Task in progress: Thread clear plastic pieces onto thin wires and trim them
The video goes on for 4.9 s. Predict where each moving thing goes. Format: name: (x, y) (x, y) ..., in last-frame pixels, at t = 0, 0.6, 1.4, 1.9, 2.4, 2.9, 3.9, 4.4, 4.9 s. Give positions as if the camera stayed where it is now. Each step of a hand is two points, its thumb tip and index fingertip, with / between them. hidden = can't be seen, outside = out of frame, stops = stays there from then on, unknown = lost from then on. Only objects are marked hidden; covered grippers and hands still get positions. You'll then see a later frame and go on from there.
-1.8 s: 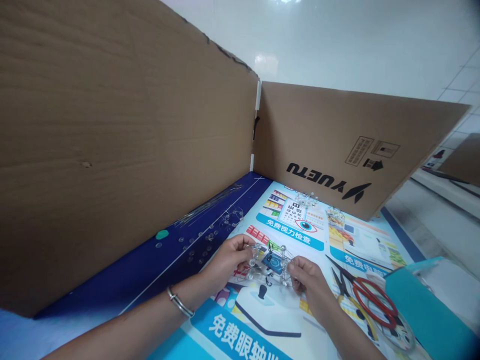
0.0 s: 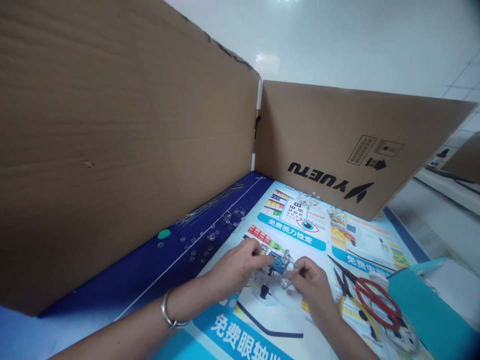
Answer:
clear beaded wire ornament: (277, 266) (272, 278) (274, 265) (270, 268) (271, 277) (271, 265) (272, 264) (275, 265) (270, 265)
left hand: (257, 266)/(274, 262) (258, 266)/(277, 255) (258, 248)/(263, 243) (258, 247)/(261, 246) (269, 259)/(264, 258) (257, 248)/(259, 248) (256, 251)/(259, 252) (259, 252)/(260, 256) (255, 252)/(258, 252)
right hand: (288, 272)/(297, 276) (285, 278)/(294, 284) (293, 267)/(300, 275) (287, 272)/(297, 280) (284, 279)/(293, 281) (294, 269)/(300, 276) (292, 271)/(289, 260) (297, 270)/(296, 265) (298, 275)/(294, 275)

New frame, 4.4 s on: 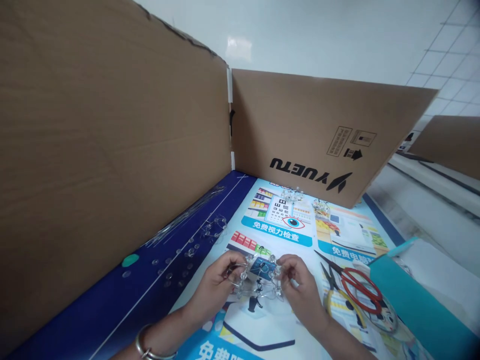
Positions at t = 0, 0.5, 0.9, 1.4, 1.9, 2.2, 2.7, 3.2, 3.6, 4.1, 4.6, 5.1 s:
left hand: (242, 265)/(244, 269) (238, 265)/(241, 265) (237, 262)/(237, 261) (232, 273)/(248, 274) (236, 265)/(240, 263) (236, 266)/(241, 263) (240, 263)/(243, 256) (239, 267)/(237, 256) (239, 263)/(234, 260) stops
right hand: (284, 275)/(283, 272) (285, 281)/(280, 284) (282, 286)/(282, 287) (284, 278)/(280, 281) (278, 286)/(276, 275) (275, 291)/(271, 272) (277, 282)/(277, 282) (281, 286)/(282, 281) (281, 276)/(278, 275) (283, 271)/(278, 268) (282, 274)/(277, 267) (283, 282)/(279, 270)

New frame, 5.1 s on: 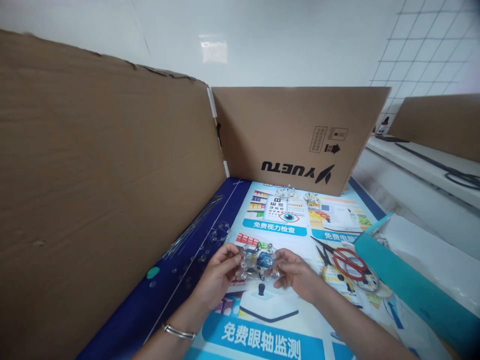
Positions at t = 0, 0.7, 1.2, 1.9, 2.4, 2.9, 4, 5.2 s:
left hand: (242, 257)/(237, 255) (238, 259)/(235, 255) (241, 256)/(238, 254) (245, 259)/(241, 258) (247, 261)/(243, 260) (243, 258)/(239, 256) (244, 256)/(243, 256) (252, 272)/(249, 263)
right hand: (281, 266)/(277, 258) (280, 271)/(276, 260) (279, 272)/(276, 259) (270, 283)/(276, 241) (272, 279)/(280, 240) (281, 269)/(276, 247) (277, 265)/(280, 261) (280, 259)/(283, 259)

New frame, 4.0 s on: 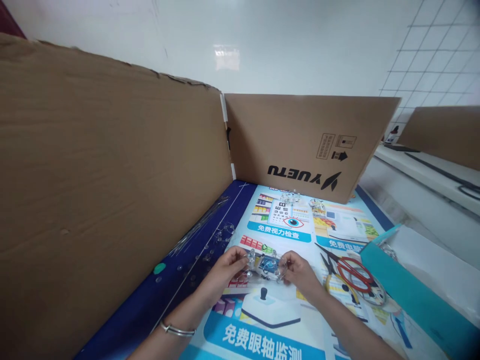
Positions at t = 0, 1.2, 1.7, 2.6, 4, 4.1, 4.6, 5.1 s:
clear beaded wire ornament: (264, 266) (268, 266) (263, 269) (269, 270) (289, 213) (288, 214) (279, 226) (261, 227)
left hand: (248, 258)/(247, 258) (256, 275)/(253, 266) (239, 271)/(241, 269) (257, 279)/(251, 278) (269, 225)/(276, 242) (275, 228)/(292, 243) (268, 223)/(274, 218) (252, 216)/(260, 212)
right hand: (281, 270)/(284, 265) (284, 264)/(286, 264) (288, 275)/(285, 270) (286, 271)/(286, 267) (302, 221)/(306, 220) (301, 220)/(304, 219) (292, 229)/(287, 230) (285, 235)/(280, 222)

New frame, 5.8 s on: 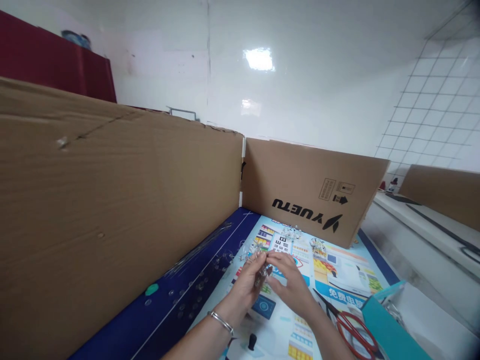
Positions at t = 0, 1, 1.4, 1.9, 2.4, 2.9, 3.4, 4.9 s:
clear beaded wire ornament: (263, 272) (264, 271) (270, 272) (271, 266) (271, 267) (276, 269) (273, 269) (271, 273)
left hand: (265, 256)/(268, 254) (262, 252)/(263, 257) (265, 260)/(266, 259) (267, 265)/(267, 256) (268, 266)/(267, 257) (270, 271)/(267, 260) (257, 255)/(262, 251) (262, 269)/(261, 265)
right hand: (270, 277)/(266, 261) (266, 282)/(271, 268) (272, 276)/(275, 264) (283, 268)/(283, 258) (283, 268)/(283, 257) (288, 267)/(288, 258) (289, 271)/(287, 262) (287, 271)/(286, 263)

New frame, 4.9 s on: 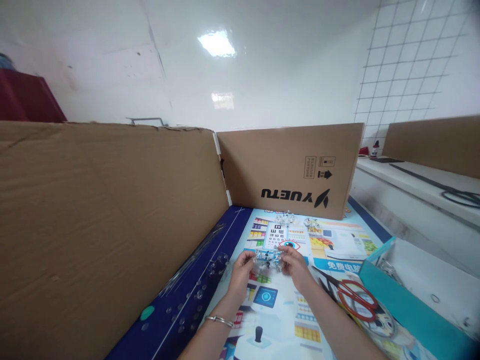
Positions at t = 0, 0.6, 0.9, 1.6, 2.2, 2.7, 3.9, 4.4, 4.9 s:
left hand: (257, 261)/(255, 257) (259, 262)/(258, 257) (261, 261)/(260, 254) (258, 257)/(257, 262) (249, 252)/(249, 258) (247, 249)/(247, 255) (251, 251)/(252, 259) (239, 247)/(243, 254) (242, 248)/(245, 254)

